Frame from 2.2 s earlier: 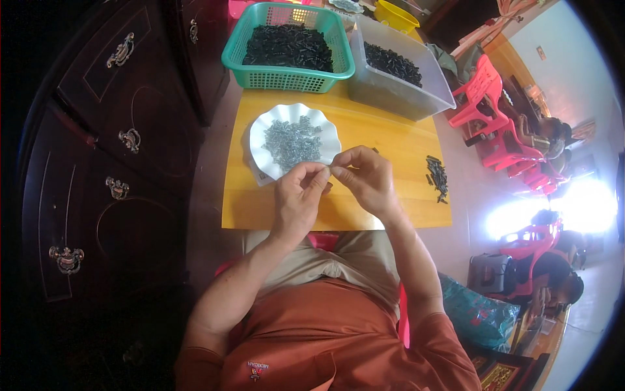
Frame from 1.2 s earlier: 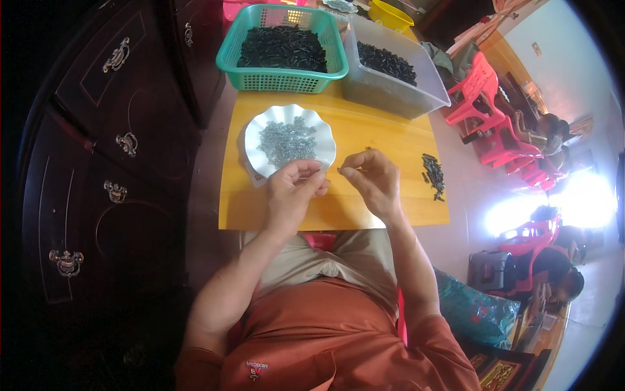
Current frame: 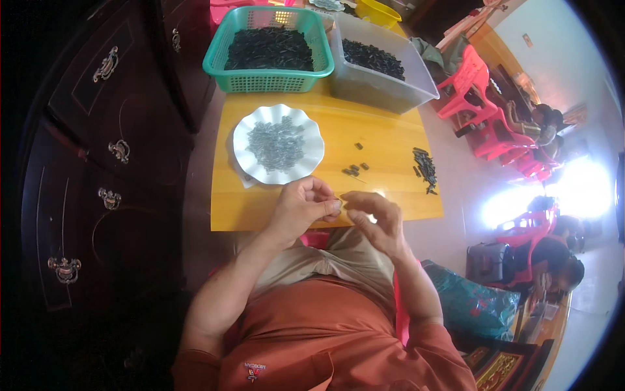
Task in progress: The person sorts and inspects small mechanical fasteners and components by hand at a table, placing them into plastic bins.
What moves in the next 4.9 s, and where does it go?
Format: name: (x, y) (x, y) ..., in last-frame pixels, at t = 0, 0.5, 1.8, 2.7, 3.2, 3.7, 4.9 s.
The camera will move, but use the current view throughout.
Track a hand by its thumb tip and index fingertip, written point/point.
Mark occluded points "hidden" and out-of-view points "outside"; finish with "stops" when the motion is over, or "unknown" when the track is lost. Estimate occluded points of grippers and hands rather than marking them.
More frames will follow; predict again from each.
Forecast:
left hand: (337, 202)/(330, 194) (341, 206)/(334, 201) (339, 202)/(333, 199) (344, 207)/(340, 204) (344, 210)/(341, 210) (342, 209)/(339, 209) (336, 208)/(332, 206)
right hand: (351, 214)/(350, 199) (365, 146)/(367, 142) (364, 166)/(364, 161) (313, 67)/(311, 66) (369, 65)/(369, 64) (364, 76)/(361, 75) (385, 122)/(384, 118)

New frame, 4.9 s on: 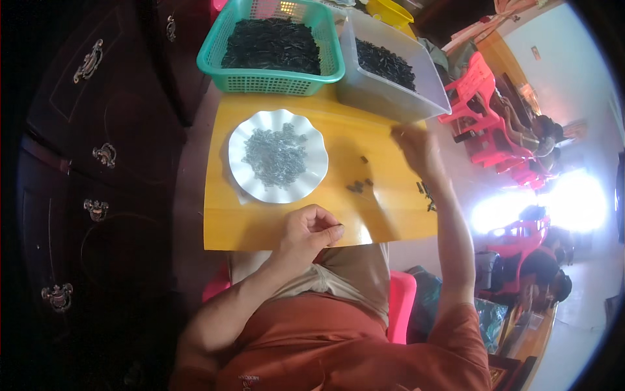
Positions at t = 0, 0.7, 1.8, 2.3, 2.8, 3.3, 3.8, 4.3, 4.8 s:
small black plastic lever piece: (340, 224) (339, 222) (348, 231) (349, 232) (353, 232) (352, 231) (353, 236) (354, 245) (351, 241)
left hand: (340, 229)/(335, 227) (340, 226)/(333, 223) (345, 235)/(341, 231) (351, 237)/(344, 231) (351, 235)/(346, 231) (348, 235)/(346, 231) (351, 242)/(346, 230) (351, 249)/(346, 235) (349, 246)/(342, 233)
right hand: (397, 136)/(396, 131) (385, 172)/(385, 165) (353, 245)/(355, 239) (352, 246)/(353, 239) (358, 239)/(353, 231) (363, 237)/(356, 233) (362, 240)/(357, 236) (362, 247)/(356, 247) (355, 244)/(350, 238)

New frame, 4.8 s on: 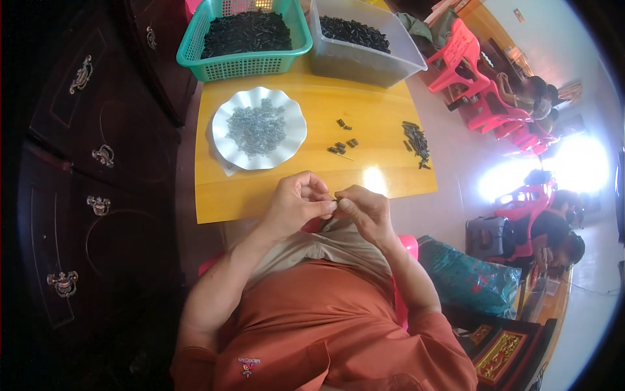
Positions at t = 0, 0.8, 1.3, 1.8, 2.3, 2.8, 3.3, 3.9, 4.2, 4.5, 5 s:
small black plastic lever piece: (336, 200) (331, 196) (330, 193) (329, 191) (329, 189) (329, 177) (323, 145) (306, 89) (299, 76) (296, 68) hidden
small black plastic clip housing: (339, 200) hidden hidden hidden hidden (332, 180) (323, 147) (307, 91) (299, 77) (297, 69) hidden
left hand: (334, 205)/(326, 193) (331, 202)/(323, 190) (331, 200)/(323, 189) (332, 196)/(323, 187) (330, 194)/(321, 185) (323, 181)/(317, 181) (310, 168)/(315, 178) (314, 172)/(319, 181) stops
right hand: (342, 203)/(336, 199) (332, 209)/(337, 189) (331, 207)/(335, 187) (331, 204)/(334, 186) (329, 202)/(330, 185) (326, 191)/(330, 171) (320, 157)/(323, 136) (304, 99)/(306, 80) (294, 86)/(298, 69) (292, 77)/(297, 61) (276, 26)/(286, 13)

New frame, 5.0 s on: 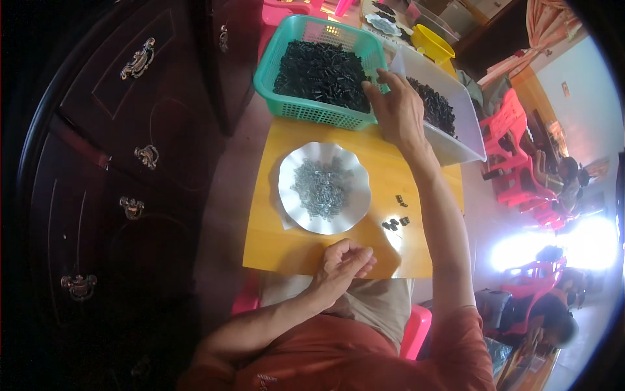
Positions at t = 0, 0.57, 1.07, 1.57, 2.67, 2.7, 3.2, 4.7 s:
small black plastic clip housing: (394, 223) (394, 223) hidden hidden hidden hidden (378, 260) (380, 266)
right hand: (370, 87)/(381, 74) (363, 179)/(355, 167) (361, 184)/(352, 172) (395, 203)/(391, 192) (401, 228)/(390, 220) (400, 228)/(390, 220) (382, 271)/(385, 260) (381, 272)/(384, 263)

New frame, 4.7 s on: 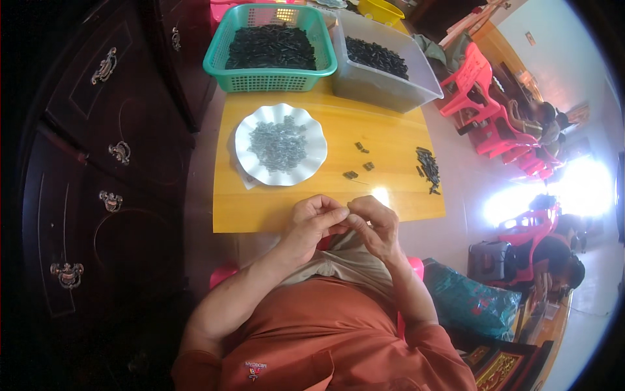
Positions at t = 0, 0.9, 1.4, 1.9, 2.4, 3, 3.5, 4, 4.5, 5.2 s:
left hand: (343, 210)/(342, 210) (341, 207)/(338, 201) (340, 203)/(335, 200) (340, 204)/(335, 199) (340, 203)/(334, 200) (339, 201)/(334, 199) (340, 202)/(335, 200) (339, 200)/(333, 198) (335, 196)/(329, 195) (329, 191)/(325, 188)
right hand: (351, 217)/(352, 207) (335, 163)/(336, 154) (314, 142)/(306, 136) (311, 141)/(311, 142) (311, 142)/(310, 142) (311, 142)/(309, 144) (304, 149)/(300, 145) (301, 147)/(302, 143) (312, 144)/(312, 143) (348, 178)/(346, 181)

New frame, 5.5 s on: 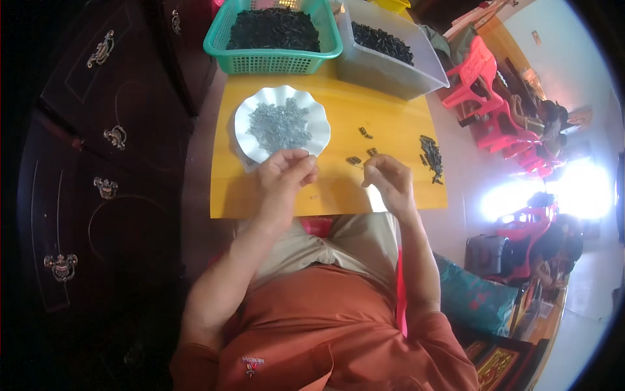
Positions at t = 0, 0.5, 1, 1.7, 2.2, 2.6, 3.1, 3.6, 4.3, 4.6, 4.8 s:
left hand: (311, 159)/(308, 155) (307, 154)/(301, 151) (300, 151)/(296, 149) (297, 148)/(292, 146) stops
right hand: (367, 170)/(365, 171) (321, 208)/(317, 198) (332, 169)/(331, 165) (322, 125)/(322, 120) (325, 129)/(324, 123) (319, 132)/(320, 130) (317, 136)/(318, 133) (319, 136)/(319, 136) (316, 132)/(313, 128) stops

